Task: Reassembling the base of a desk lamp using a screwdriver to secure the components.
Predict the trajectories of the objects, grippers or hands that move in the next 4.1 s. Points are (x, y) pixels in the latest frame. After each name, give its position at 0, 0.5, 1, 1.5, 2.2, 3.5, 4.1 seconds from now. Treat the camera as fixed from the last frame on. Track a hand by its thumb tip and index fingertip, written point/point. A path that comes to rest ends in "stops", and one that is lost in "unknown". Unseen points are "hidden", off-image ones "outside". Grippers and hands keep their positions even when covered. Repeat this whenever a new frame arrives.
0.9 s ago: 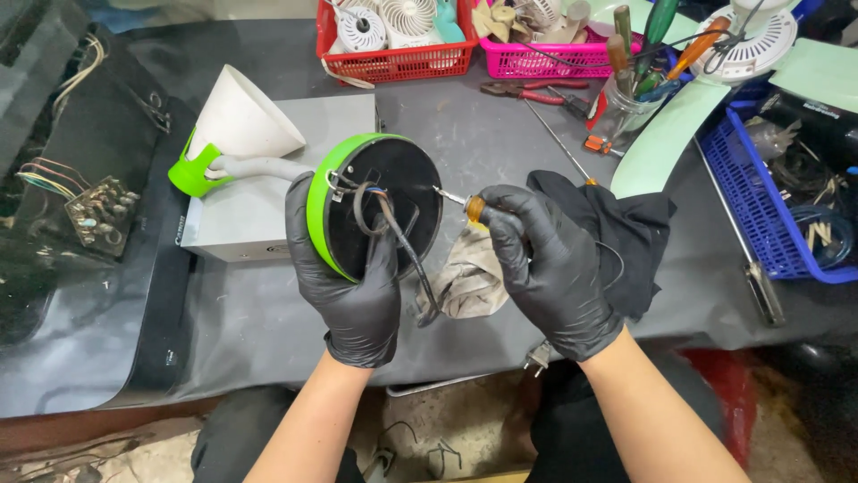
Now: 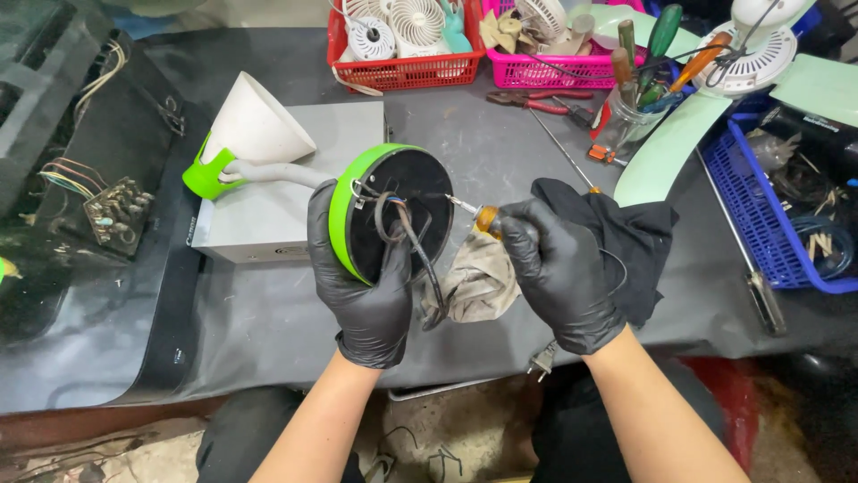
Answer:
green and white desk lamp: (382, 212) (379, 208) (381, 207) (378, 203) (379, 200) (411, 207) (522, 293)
amber-handled screwdriver: (489, 219) (488, 213) (489, 206) (486, 202) (493, 202) (506, 174) (500, 195)
left hand: (391, 228)/(313, 193) (388, 224)/(307, 193) (389, 222)/(309, 191) (390, 215)/(308, 186) (393, 217)/(320, 184) (423, 226)/(355, 178) (529, 310)/(527, 269)
right hand: (505, 217)/(496, 212) (490, 233)/(499, 202) (510, 208)/(508, 192) (502, 205)/(512, 190) (505, 229)/(506, 191) (507, 194)/(499, 169) (501, 176)/(473, 196)

